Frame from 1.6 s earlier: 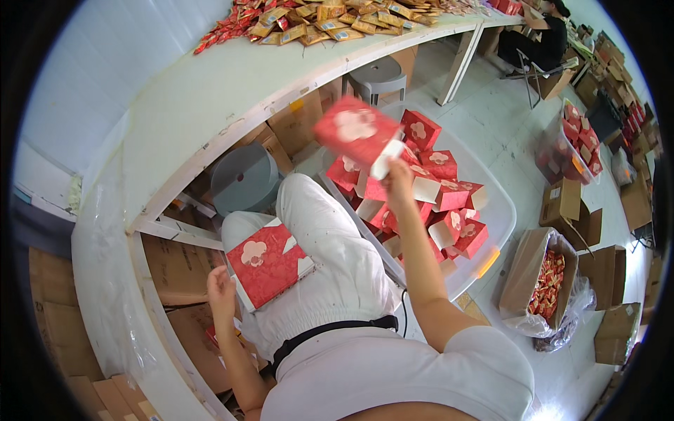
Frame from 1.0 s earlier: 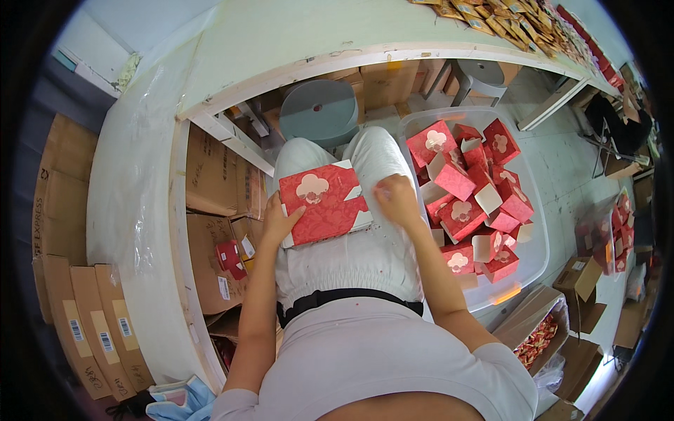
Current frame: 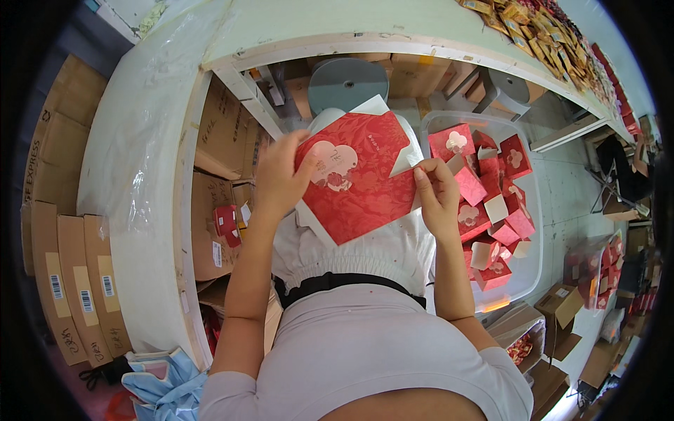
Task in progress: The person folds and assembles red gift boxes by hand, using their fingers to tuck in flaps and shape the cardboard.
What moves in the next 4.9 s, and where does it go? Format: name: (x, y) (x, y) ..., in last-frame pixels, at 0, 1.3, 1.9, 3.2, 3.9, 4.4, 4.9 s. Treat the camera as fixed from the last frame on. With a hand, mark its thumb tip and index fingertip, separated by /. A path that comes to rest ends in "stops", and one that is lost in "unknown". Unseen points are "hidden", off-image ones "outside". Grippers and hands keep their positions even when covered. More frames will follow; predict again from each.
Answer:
red gift box with flower label: (356, 174) (368, 195) (369, 195) (387, 207) (345, 177) (356, 191) (360, 210)
left hand: (314, 156)/(302, 132) (325, 190)/(312, 162) (343, 211)/(320, 161) (389, 252)/(364, 170) (282, 156)/(290, 144) (315, 165)/(322, 137) (340, 194)/(327, 147)
right hand: (417, 170)/(414, 174) (422, 197)/(427, 193) (424, 199)/(426, 192) (422, 183)/(454, 150) (385, 170)/(385, 176) (395, 183)/(390, 169) (393, 190)/(401, 165)

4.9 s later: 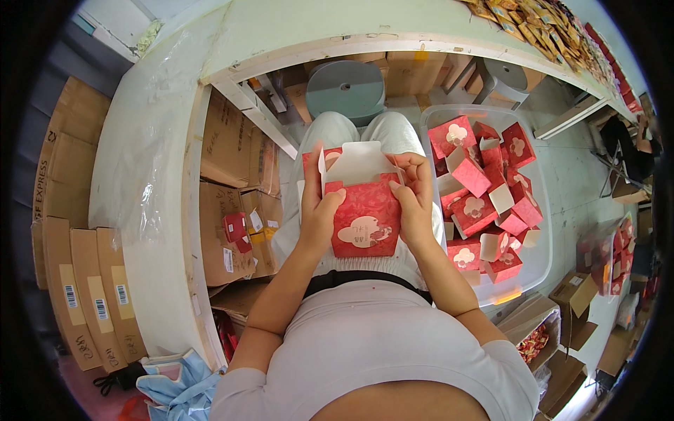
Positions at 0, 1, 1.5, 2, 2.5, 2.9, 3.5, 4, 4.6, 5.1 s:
red gift box with flower label: (362, 205) (359, 225) (359, 230) (355, 231) (359, 230) (354, 249) (407, 259) (402, 258) (391, 255) (401, 237)
left hand: (340, 191)/(325, 147) (326, 199)/(335, 195) (353, 246)/(346, 210) (351, 269)/(348, 222) (360, 267)/(357, 223) (358, 291)/(276, 236) (356, 279)/(380, 255) (352, 281)/(383, 264) (356, 291)/(377, 266) (362, 271)/(370, 214)
right hand: (392, 184)/(398, 159) (386, 200)/(383, 182) (399, 235)/(398, 202) (418, 257)/(413, 189) (399, 271)/(393, 196) (431, 158)/(395, 185) (472, 251)/(444, 242) (469, 263)/(455, 256) (449, 248)/(419, 225) (466, 247)/(439, 209)

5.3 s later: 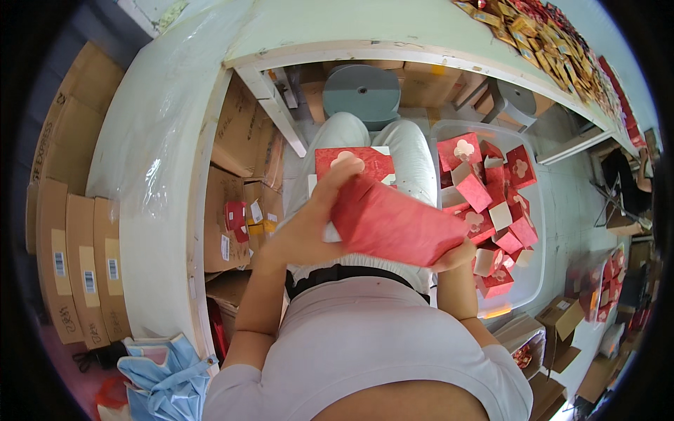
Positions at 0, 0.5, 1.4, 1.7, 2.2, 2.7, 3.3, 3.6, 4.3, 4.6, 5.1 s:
red gift box with flower label: (396, 223) (361, 197) (356, 187) (358, 188) (361, 202) (361, 203) (359, 198) stops
left hand: (357, 242)/(354, 168) (334, 194)/(321, 149) (336, 215)/(305, 167) (334, 215)/(304, 165) (316, 232)/(298, 164) (321, 233)/(304, 164) (320, 223)/(302, 160) (324, 224)/(308, 160) (320, 222)/(305, 158) (316, 218)/(303, 157) (319, 211)/(310, 156)
right hand: (429, 265)/(415, 235) (414, 241)/(400, 210) (411, 203)/(413, 198) (414, 201)/(422, 204) (406, 200)/(407, 185) (408, 198)/(407, 189) (420, 192)/(425, 186) (424, 194)/(428, 187) (415, 196)/(419, 196) (410, 201)/(412, 192) (414, 201)/(412, 190)

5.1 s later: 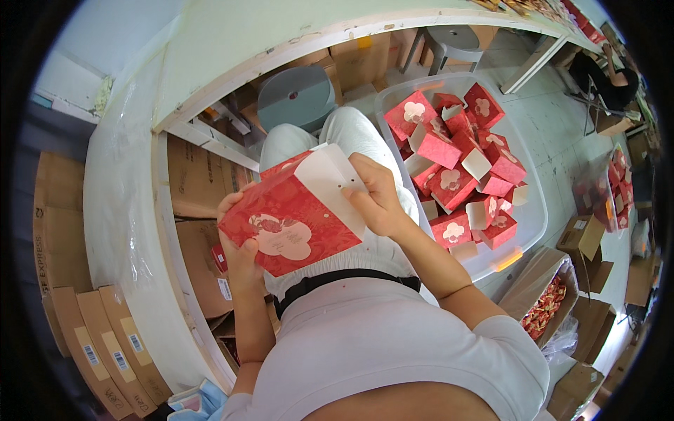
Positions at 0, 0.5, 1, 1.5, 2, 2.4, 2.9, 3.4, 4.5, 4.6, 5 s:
red gift box with flower label: (293, 213) (290, 196) (484, 106) (463, 118) stops
red gift box with flower label: hidden hidden (305, 189) (303, 191) (303, 185) (306, 163) (308, 199) (342, 208) (309, 194) (307, 196) (303, 190)
left hand: (253, 242)/(238, 190) (246, 207)/(242, 178) (256, 203)/(252, 190) (293, 208)/(261, 189) (280, 200)/(255, 185) (275, 167)/(253, 138) (302, 204)/(281, 168) (334, 261)/(322, 189) (282, 228)/(277, 184) (281, 222)/(275, 183) (276, 202)/(265, 181)
right hand: (349, 195)/(346, 184) (333, 177)/(337, 177) (447, 129)/(444, 125) (347, 183)/(352, 168) (338, 178)/(340, 175) (363, 151)/(361, 154) (353, 189)/(356, 187) (376, 224)/(357, 197) (333, 179)/(330, 171) (336, 174)/(331, 170) (342, 167)/(341, 171)

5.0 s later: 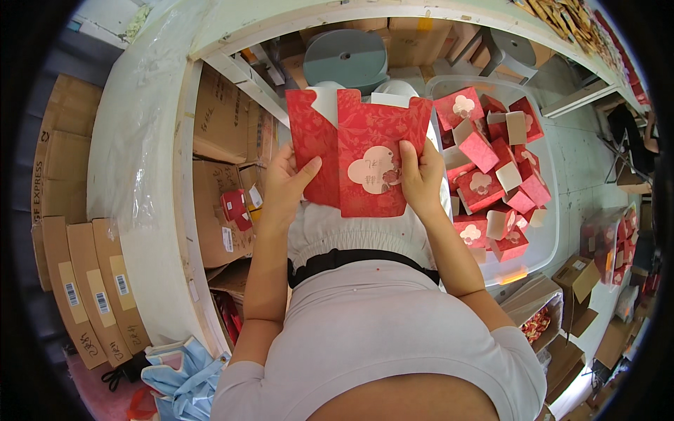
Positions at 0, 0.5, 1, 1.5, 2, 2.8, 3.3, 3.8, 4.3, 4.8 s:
red gift box with flower label: (358, 153) (339, 174) (346, 188) (350, 189) (354, 186) (354, 191) (349, 196) (356, 199) (356, 202) (328, 191)
left hand: (319, 159)/(310, 134) (334, 207)/(297, 138) (315, 191)/(295, 149) (308, 183)/(309, 171) (317, 191)/(325, 167) (330, 196)/(332, 180) (324, 204)/(328, 189) (365, 239)/(339, 181) (363, 242)/(343, 198) (335, 260)/(290, 193)
right hand: (401, 139)/(396, 143) (381, 194)/(397, 153) (381, 179)/(398, 151) (373, 190)/(380, 170) (387, 180)/(374, 155) (378, 205)/(376, 182) (386, 215)/(382, 179) (409, 222)/(398, 175) (408, 224)/(394, 182) (423, 152)/(403, 143)

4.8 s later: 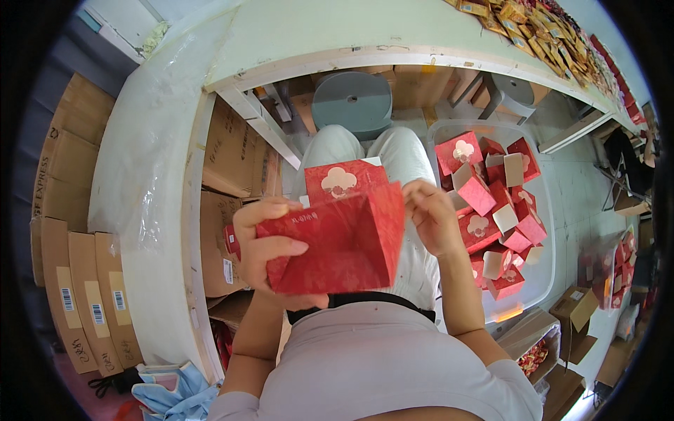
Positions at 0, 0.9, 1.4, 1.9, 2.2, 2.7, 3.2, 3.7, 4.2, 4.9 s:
red gift box with flower label: (335, 240) (398, 245) (408, 234) (408, 234) (393, 243) (411, 252) (378, 241) (348, 209) (349, 207) (340, 222)
left hand: (339, 303)/(301, 241) (373, 287)/(391, 254) (380, 284)/(378, 239) (380, 283)/(376, 233) (375, 292)/(378, 248) (386, 293)/(392, 236) (327, 239)/(344, 194) (321, 237)/(291, 164) (333, 237)/(291, 168) (303, 243)/(286, 174)
right hand: (423, 202)/(404, 193) (427, 232)/(410, 214) (428, 232)/(412, 213) (428, 232)/(412, 214) (427, 233)/(411, 215) (429, 238)/(414, 219) unknown

